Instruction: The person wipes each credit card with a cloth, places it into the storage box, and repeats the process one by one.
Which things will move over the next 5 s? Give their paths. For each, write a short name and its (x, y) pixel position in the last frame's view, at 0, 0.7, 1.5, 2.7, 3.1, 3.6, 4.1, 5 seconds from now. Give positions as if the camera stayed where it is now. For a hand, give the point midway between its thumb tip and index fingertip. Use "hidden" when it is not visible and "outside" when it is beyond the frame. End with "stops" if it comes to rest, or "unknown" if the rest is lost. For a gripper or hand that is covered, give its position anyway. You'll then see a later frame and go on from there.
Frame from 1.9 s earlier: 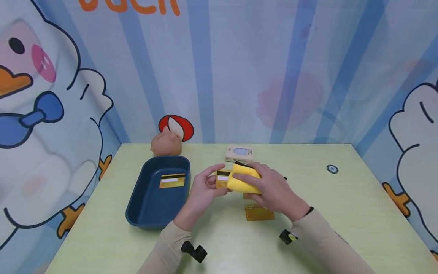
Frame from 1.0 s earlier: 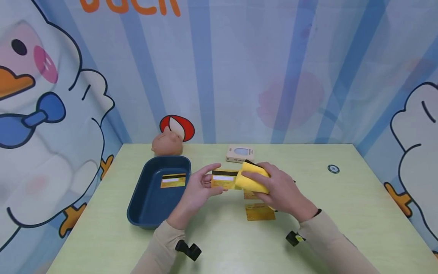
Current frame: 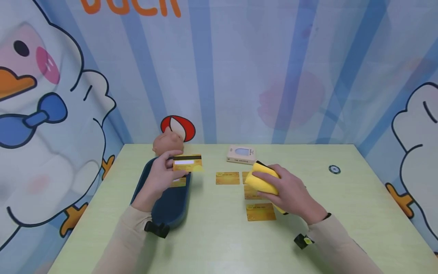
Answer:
gold credit card: (188, 163) (174, 170) (176, 179) stops
left hand: (186, 159) (173, 166) (172, 170) (182, 161) (204, 155) (225, 162) (228, 167) (221, 172)

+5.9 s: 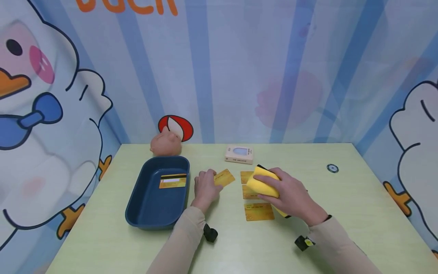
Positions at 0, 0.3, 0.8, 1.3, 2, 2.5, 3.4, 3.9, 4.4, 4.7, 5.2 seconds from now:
yellow cleaning cloth: (264, 183) (263, 183) (264, 183) (264, 181) (256, 175) (247, 174) (240, 175) (241, 176) (244, 175) (248, 175) (253, 175)
left hand: (219, 176) (219, 176) (219, 174) (219, 173) (228, 170) (232, 173) (236, 173) (236, 173) (233, 172) (231, 171) (227, 170)
right hand: (253, 184) (253, 184) (254, 184) (253, 183) (246, 177) (239, 177) (231, 179) (235, 179) (238, 177) (241, 177) (245, 177)

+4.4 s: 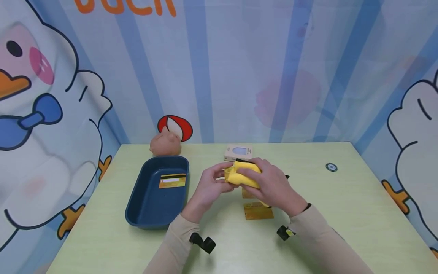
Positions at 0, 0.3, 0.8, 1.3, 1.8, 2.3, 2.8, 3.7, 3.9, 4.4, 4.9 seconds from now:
yellow cleaning cloth: (244, 174) (248, 174) (252, 175) (259, 173) (262, 173) (264, 172) (264, 172) (263, 172) (262, 172) (256, 173) (240, 175)
right hand: (238, 177) (240, 176) (244, 177) (249, 176) (253, 175) (254, 174) (254, 174) (253, 174) (252, 174) (246, 175) (233, 178)

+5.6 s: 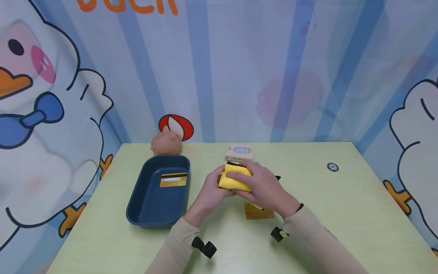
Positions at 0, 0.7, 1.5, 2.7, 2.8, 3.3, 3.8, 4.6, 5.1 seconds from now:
yellow cleaning cloth: (235, 177) (242, 175) (251, 172) (263, 173) (264, 173) (268, 174) stops
gold credit card: hidden (225, 176) (227, 175) (190, 166) (183, 166) (166, 178) (171, 191) stops
left hand: (235, 175) (230, 171) (222, 167) (185, 163) (179, 163) (164, 172) (167, 182) stops
right hand: (229, 181) (236, 177) (243, 175) (254, 175) (255, 175) (258, 176) stops

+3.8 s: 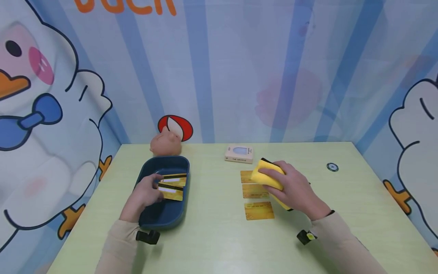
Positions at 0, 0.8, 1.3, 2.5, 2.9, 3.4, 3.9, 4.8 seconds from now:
left hand: (167, 183) (168, 184) (168, 184) (213, 173) (239, 192) (249, 203) stops

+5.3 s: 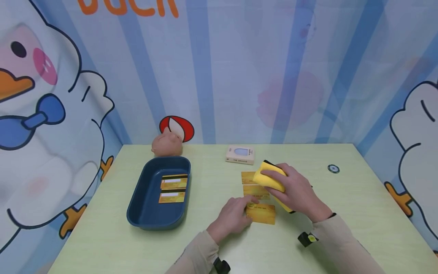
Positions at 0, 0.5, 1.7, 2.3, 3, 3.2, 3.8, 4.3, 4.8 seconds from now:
yellow cleaning cloth: (270, 176) (269, 176) (247, 184) (245, 184) (250, 180) (254, 180) (263, 178) (269, 176) (272, 176)
gold credit card: (261, 213) (258, 212) hidden hidden (234, 183) (235, 181) (237, 180) stops
left hand: (251, 206) (249, 203) (243, 182) (243, 182) (239, 177) (237, 176) (232, 174) stops
right hand: (260, 179) (259, 178) (240, 186) (239, 186) (242, 185) (244, 183) (254, 181) (260, 178) (263, 177)

